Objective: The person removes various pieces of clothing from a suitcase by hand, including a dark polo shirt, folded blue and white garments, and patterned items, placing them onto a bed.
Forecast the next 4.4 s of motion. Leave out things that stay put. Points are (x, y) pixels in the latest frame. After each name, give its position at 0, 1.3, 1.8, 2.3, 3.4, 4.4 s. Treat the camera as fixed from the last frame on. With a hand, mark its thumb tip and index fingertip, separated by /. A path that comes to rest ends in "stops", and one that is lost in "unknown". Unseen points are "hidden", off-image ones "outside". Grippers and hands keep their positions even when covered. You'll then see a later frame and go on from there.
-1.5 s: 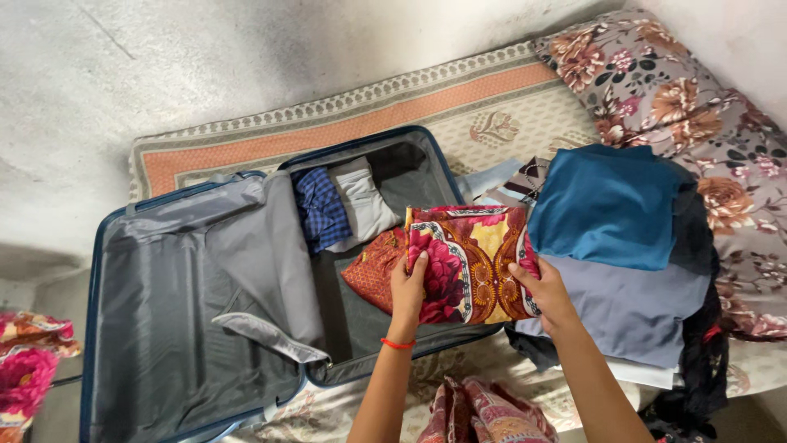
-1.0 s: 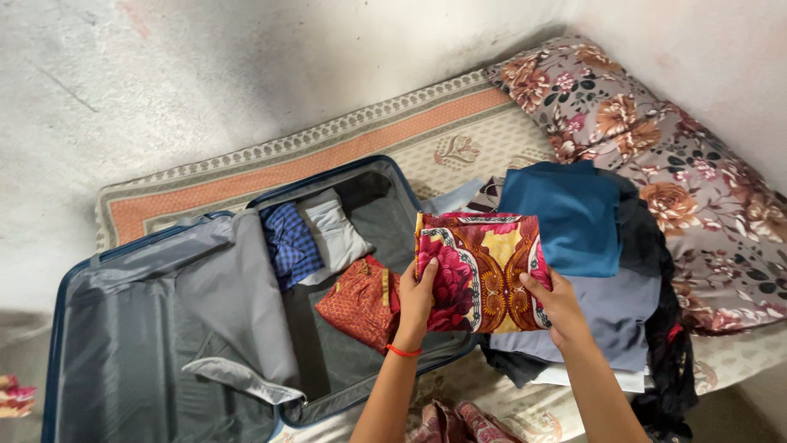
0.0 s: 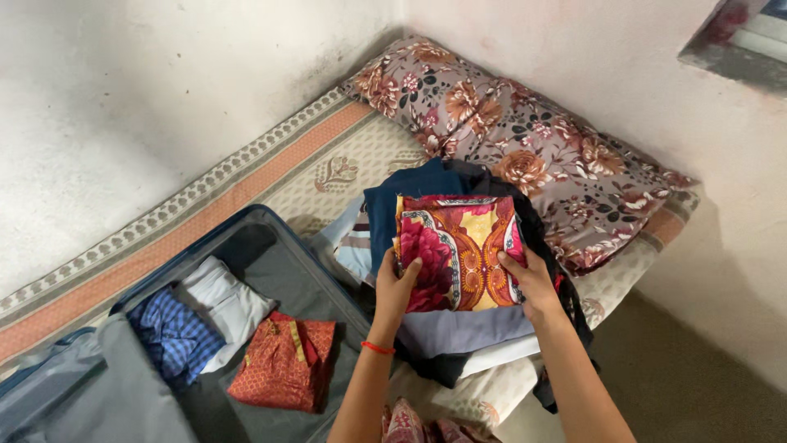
pink and yellow floral cloth: (459, 252) (477, 208) (479, 206) (485, 219) stops
left hand: (418, 260)/(410, 249) (435, 215)/(438, 206) (426, 221)/(431, 212) (406, 250)/(411, 238) (320, 320)/(322, 307) (243, 372)/(243, 361)
right hand: (501, 256)/(500, 243) (506, 232)/(518, 213) (504, 235)/(509, 218) (478, 252)/(480, 235) (387, 293)/(386, 272) (312, 319)/(302, 309)

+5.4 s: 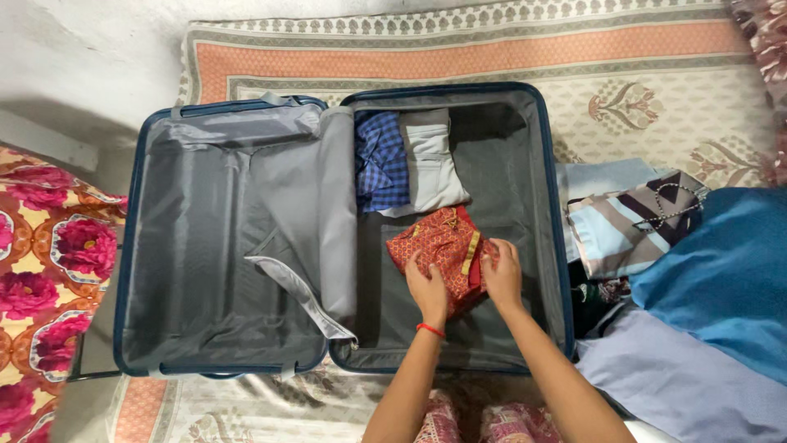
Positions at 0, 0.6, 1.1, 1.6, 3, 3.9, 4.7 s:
red-orange patterned garment with gold trim: (443, 255) (440, 264) (444, 272) (453, 283) (499, 309) (538, 319) (629, 323)
left hand: (432, 265)/(419, 252) (420, 280)/(396, 273) (419, 279)/(402, 279) (424, 278)/(417, 277) (452, 283)/(445, 276) (485, 289)/(483, 276) (571, 277)/(565, 262)
right hand: (487, 255)/(494, 239) (474, 264)/(493, 242) (473, 264)/(489, 247) (483, 268)/(494, 251) (545, 297)/(558, 270) (601, 315)/(622, 283) (704, 343)/(739, 318)

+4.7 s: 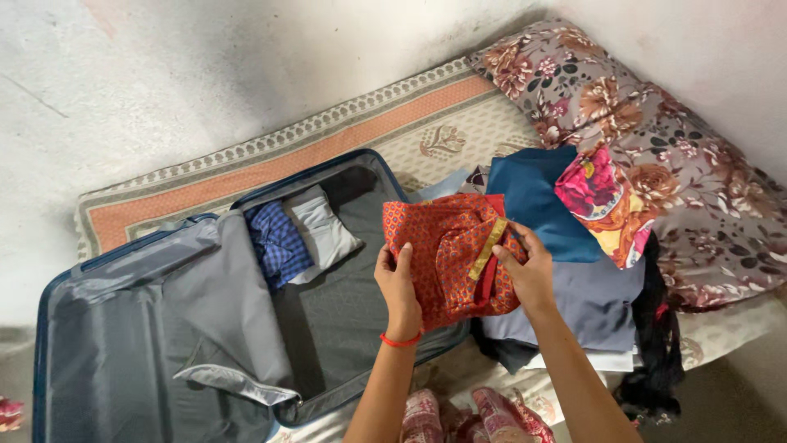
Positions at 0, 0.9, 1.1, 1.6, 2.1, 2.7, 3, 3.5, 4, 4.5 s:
red-orange patterned garment with gold trim: (450, 257) (526, 243) (540, 238) (563, 213) (541, 196) (533, 199) (538, 193) (553, 190) stops
left hand: (406, 246)/(402, 239) (496, 213)/(493, 205) (516, 202)/(513, 196) (540, 171)/(537, 166) (552, 189)/(531, 151) (536, 197)/(518, 169) (529, 196)/(520, 178) (510, 209)/(509, 194) (485, 225)/(484, 209) (433, 240)/(429, 223)
right hand: (494, 248)/(505, 224) (589, 239)/(610, 220) (610, 234)/(631, 217) (631, 206)/(655, 189) (589, 198)/(607, 181) (576, 208)/(588, 192) (583, 209)/(594, 193) (568, 223)/(574, 207) (534, 229)/(539, 215) (478, 232)/(479, 217)

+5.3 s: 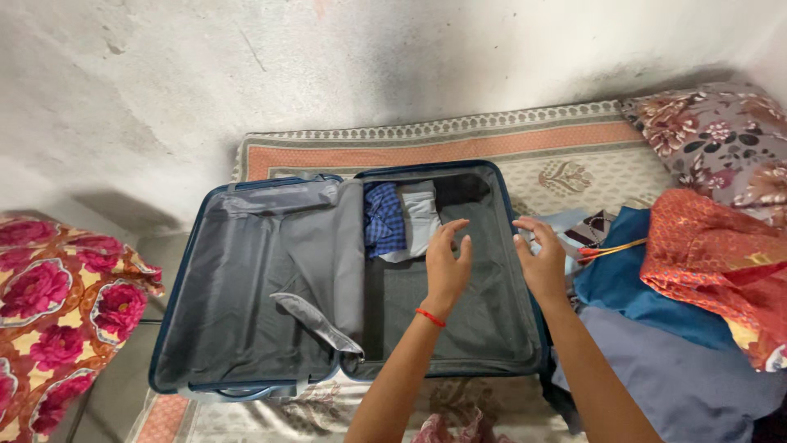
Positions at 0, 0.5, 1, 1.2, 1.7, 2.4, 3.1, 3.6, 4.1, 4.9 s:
blue checked shirt: (384, 219) (384, 219) (384, 219) (384, 219) (384, 219) (386, 214) (391, 233) (395, 265) (394, 276) (408, 293)
left hand: (468, 238)/(466, 222) (435, 236)/(433, 219) (413, 223)/(410, 209) (405, 222)/(401, 209) (394, 229)/(384, 217) (388, 242)/(373, 232) (382, 264)/(390, 268) (385, 292)/(383, 307) (380, 302)/(381, 308) (392, 317)/(384, 327)
right hand: (516, 237)/(517, 223) (480, 233)/(479, 218) (452, 219)/(449, 208) (443, 214)/(440, 204) (419, 216)/(417, 208) (399, 232)/(406, 219) (411, 251)/(410, 247) (419, 280)/(421, 271) (410, 265)/(417, 251) (421, 261)/(430, 247)

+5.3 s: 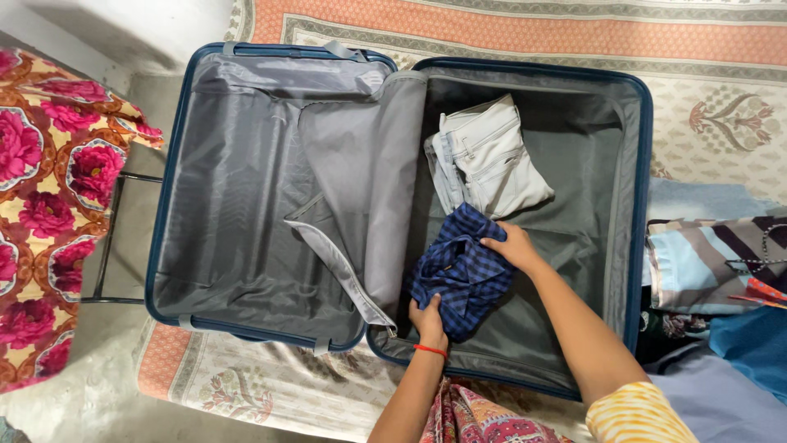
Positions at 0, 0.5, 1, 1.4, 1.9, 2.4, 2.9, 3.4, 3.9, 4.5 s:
blue checked shirt: (462, 271) (482, 267) (515, 286) (551, 314) (593, 353) (650, 381) (768, 429) outside outside outside
left hand: (438, 295)/(425, 287) (444, 280)/(436, 271) (461, 279)/(453, 267) (484, 289)/(476, 277) (511, 314)/(505, 297) (554, 322)/(548, 304) (649, 340)/(642, 319) (747, 359)/(735, 336) outside outside
right hand: (482, 243)/(489, 230) (515, 250)/(518, 238) (563, 275)/(567, 263) (607, 300)/(612, 286) (661, 336)/(666, 318) (724, 373)/(728, 356) outside outside outside outside

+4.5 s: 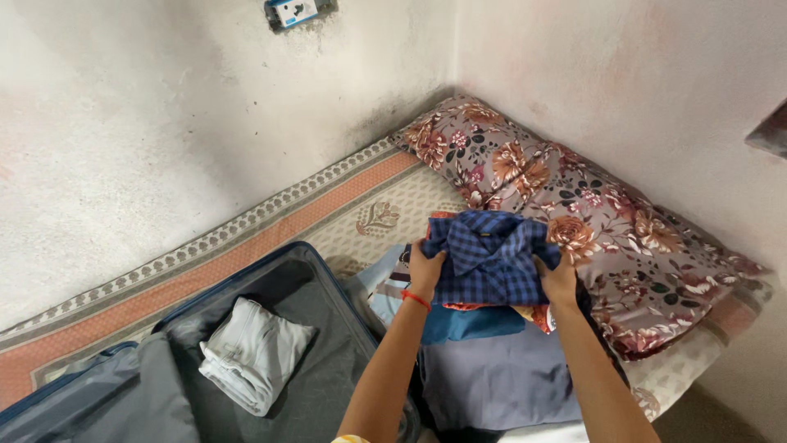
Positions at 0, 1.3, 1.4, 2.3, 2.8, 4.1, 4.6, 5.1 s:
left hand: (445, 251)/(425, 237) (488, 299)/(477, 264) (485, 301)/(478, 268) (433, 341)/(425, 308) (379, 355)/(367, 324) (272, 379)/(249, 354) (268, 371)/(247, 349) (266, 370)/(245, 356)
right hand: (534, 257)/(557, 249) (506, 293)/(517, 266) (508, 294)/(518, 268) (460, 329)/(464, 300) (404, 346)/(403, 315) (299, 362)/(290, 337) (297, 350)/(287, 329) (293, 342)/(284, 324)

